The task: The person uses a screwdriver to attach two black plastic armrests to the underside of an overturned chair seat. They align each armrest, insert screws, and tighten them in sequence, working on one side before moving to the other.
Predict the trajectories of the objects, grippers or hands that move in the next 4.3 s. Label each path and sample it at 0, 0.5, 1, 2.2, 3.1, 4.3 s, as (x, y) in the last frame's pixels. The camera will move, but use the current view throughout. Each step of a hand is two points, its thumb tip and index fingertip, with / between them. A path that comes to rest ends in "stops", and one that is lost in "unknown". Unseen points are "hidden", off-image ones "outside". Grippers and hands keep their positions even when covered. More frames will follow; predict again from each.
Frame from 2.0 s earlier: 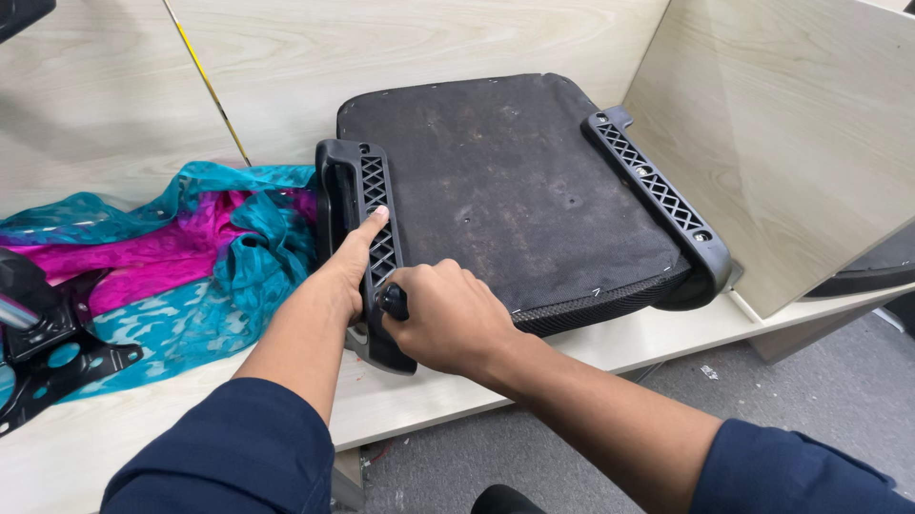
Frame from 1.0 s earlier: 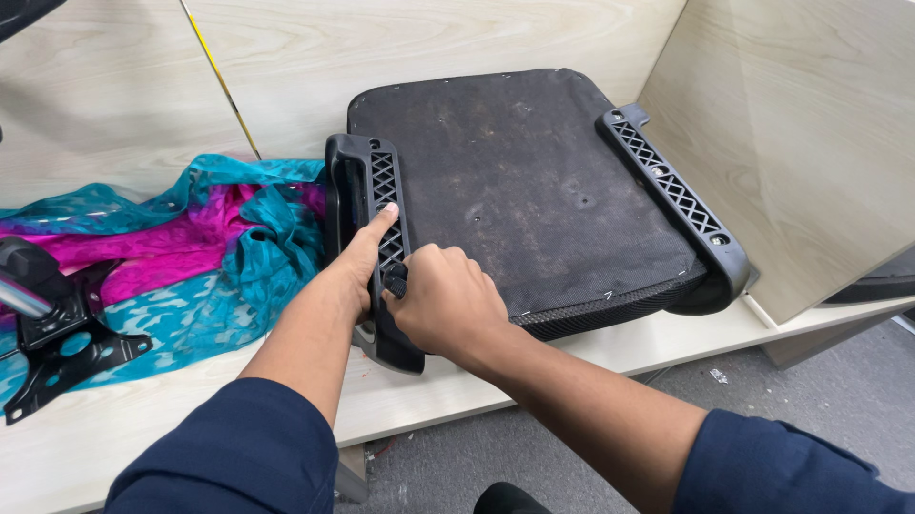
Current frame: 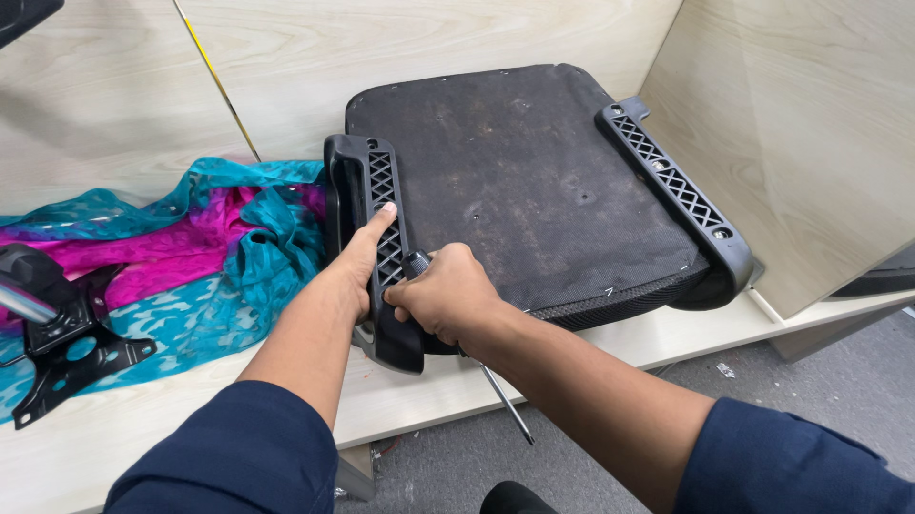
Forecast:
black-handled screwdriver: (472, 354) (469, 349) (465, 361) (480, 270) (459, 222) (439, 226)
small metal screw: hidden hidden hidden hidden (379, 201) (357, 206)
left hand: (390, 204)/(412, 239) (392, 205)/(407, 240) (393, 208)/(406, 240) (399, 203)/(424, 241) (368, 205)/(403, 227) (354, 208)/(364, 208)
right hand: (388, 297)/(406, 312) (382, 299)/(401, 321) (391, 299)/(401, 312) (404, 230)/(412, 236) (382, 198)/(390, 207) (361, 198)/(369, 205)

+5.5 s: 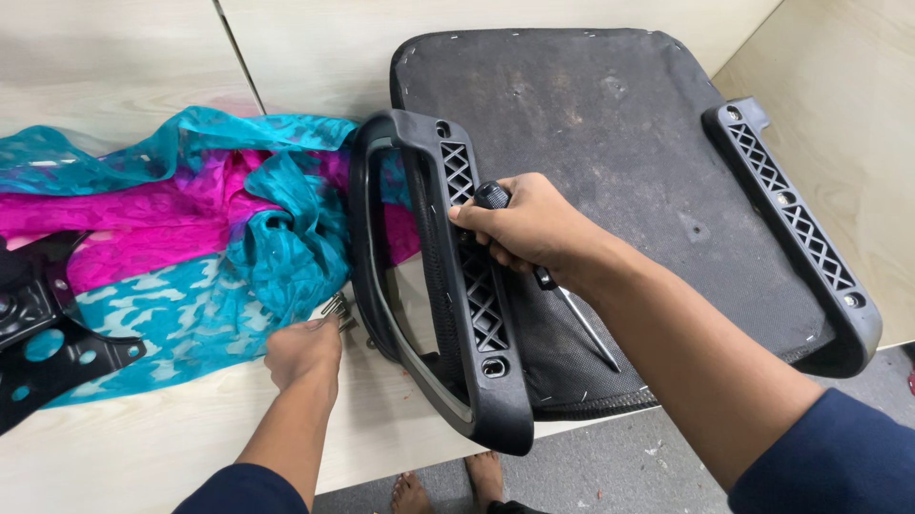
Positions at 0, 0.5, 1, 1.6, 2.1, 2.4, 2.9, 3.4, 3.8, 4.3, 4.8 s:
black-handled screwdriver: (548, 280) (548, 274) (550, 242) (548, 178) (588, 119) (587, 112) (558, 124) (537, 134) (533, 144) (530, 154) (518, 162)
left hand: (334, 318)/(324, 328) (327, 270)/(328, 296) (446, 178)/(453, 221) (480, 189)/(479, 227) (472, 186)/(479, 220) (471, 186)/(473, 220) (465, 177)/(479, 221) (481, 171)/(494, 213) (480, 171)/(490, 212) (479, 175)/(487, 216) (477, 185)/(486, 218)
right hand: (452, 214)/(484, 234) (453, 206)/(485, 226) (527, 167)/(511, 161) (570, 113)/(576, 84) (601, 68)/outside (582, 66)/outside (529, 108)/outside (522, 86)/outside (517, 88)/(498, 29) (515, 67)/(493, 26) (516, 86)/(488, 24)

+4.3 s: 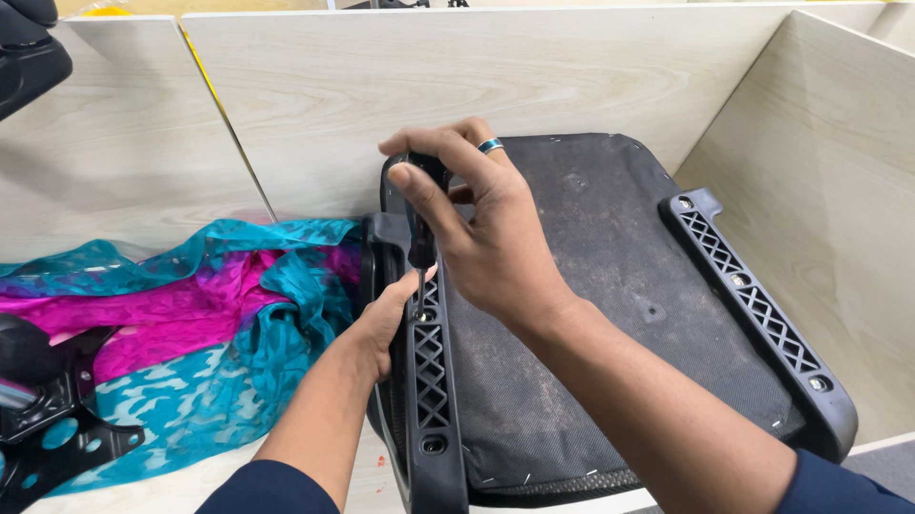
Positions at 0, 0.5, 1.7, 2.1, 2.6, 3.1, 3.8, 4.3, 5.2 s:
black-handled screwdriver: (422, 238) (411, 245) (443, 243) (444, 241) (445, 245) (448, 246) (460, 245) (467, 247) (448, 256)
left hand: (434, 263)/(447, 300) (433, 271)/(450, 302) (439, 264)/(451, 294) (441, 267)/(451, 295) (443, 267)/(453, 291) (438, 262)/(449, 283) (418, 251)/(436, 278) (416, 242)/(436, 272) (419, 231)/(442, 265)
right hand: (395, 173)/(382, 146) (396, 187)/(377, 145) (431, 186)/(411, 142) (438, 197)/(418, 150) (422, 202)/(415, 156) (439, 205)/(425, 141) (460, 192)/(443, 135) (481, 190)/(458, 142) (418, 228)/(414, 163)

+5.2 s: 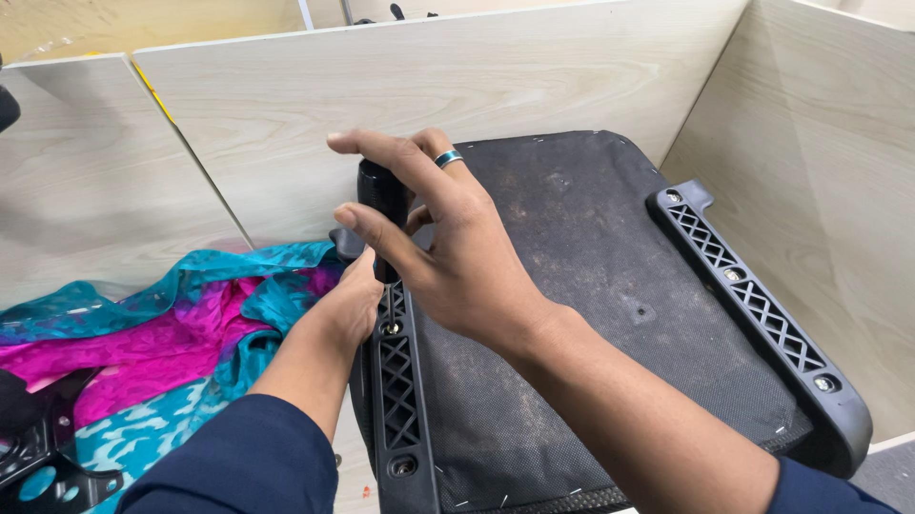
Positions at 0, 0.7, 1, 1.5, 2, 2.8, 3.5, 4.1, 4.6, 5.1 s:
black-handled screwdriver: (386, 247) (381, 264) (377, 265) (376, 258) (382, 258) (380, 252) (373, 257) (375, 250) (380, 240) (383, 253)
small metal screw: (392, 328) (384, 348) (379, 348) (380, 338) (385, 338) (383, 338) (375, 336) (379, 332) stops
left hand: (385, 232)/(416, 268) (383, 218)/(423, 254) (376, 227)/(397, 258) (387, 216)/(421, 246) (390, 218)/(417, 255) (384, 277)/(386, 227) (376, 224)/(397, 278) (388, 278)/(378, 233) (412, 234)/(398, 256) (385, 281)/(381, 224)
right hand: (346, 217)/(337, 144) (353, 213)/(341, 157) (352, 209)/(322, 147) (340, 219)/(336, 147) (350, 207)/(343, 137) (364, 195)/(349, 136) (333, 214)/(343, 150) (365, 196)/(337, 140) (331, 212)/(355, 153) (360, 196)/(363, 153)

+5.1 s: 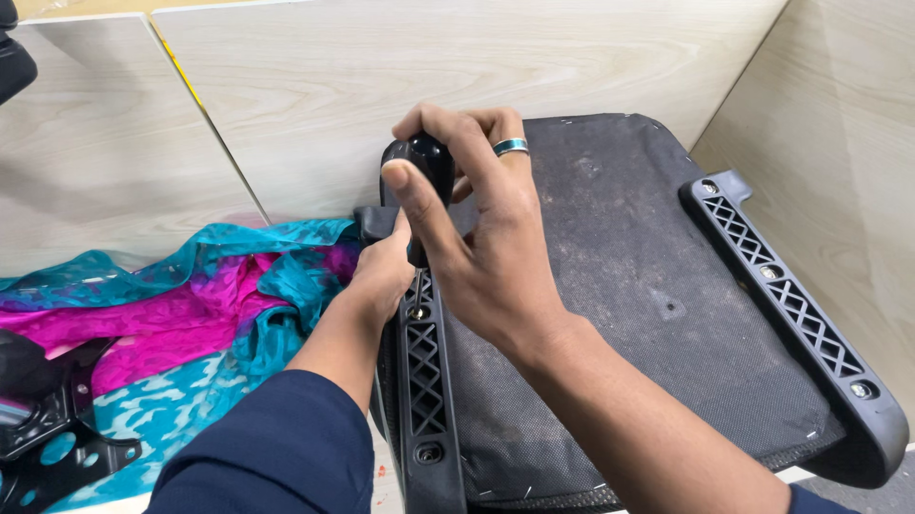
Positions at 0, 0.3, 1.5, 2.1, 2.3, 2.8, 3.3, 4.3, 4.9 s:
left hand: (404, 260)/(402, 201) (399, 268)/(400, 201) (413, 248)/(405, 214) (407, 268)/(402, 206) (397, 275)/(402, 209) (406, 266)/(404, 202) (416, 222)/(418, 246) (415, 219)/(402, 245) (417, 226)/(401, 238)
right hand: (397, 170)/(402, 124) (383, 173)/(384, 129) (400, 177)/(371, 117) (403, 165)/(387, 122) (391, 179)/(369, 108) (386, 174)/(375, 128) (382, 191)/(379, 126) (408, 196)/(407, 113) (371, 171)/(372, 115)

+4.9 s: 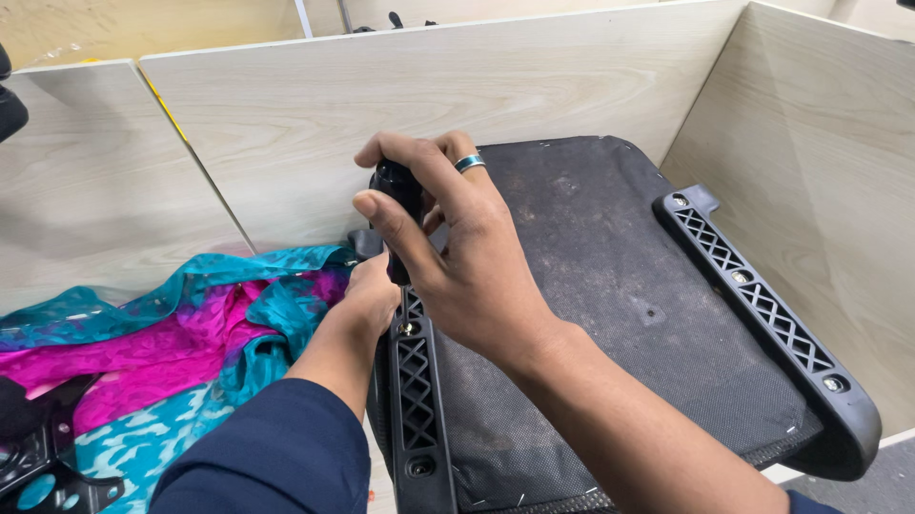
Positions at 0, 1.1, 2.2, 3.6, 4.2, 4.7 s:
black-handled screwdriver: (402, 246) (398, 239) (389, 259) (402, 253) stops
left hand: (402, 255)/(386, 267) (405, 268)/(386, 256) (404, 277)/(385, 245) (403, 244)/(384, 250) (406, 276)/(394, 237) (389, 295)/(390, 236)
right hand: (360, 202)/(360, 152) (366, 223)/(362, 160) (367, 195)/(345, 168) (377, 209)/(373, 153) (382, 201)/(354, 146) (367, 213)/(366, 158)

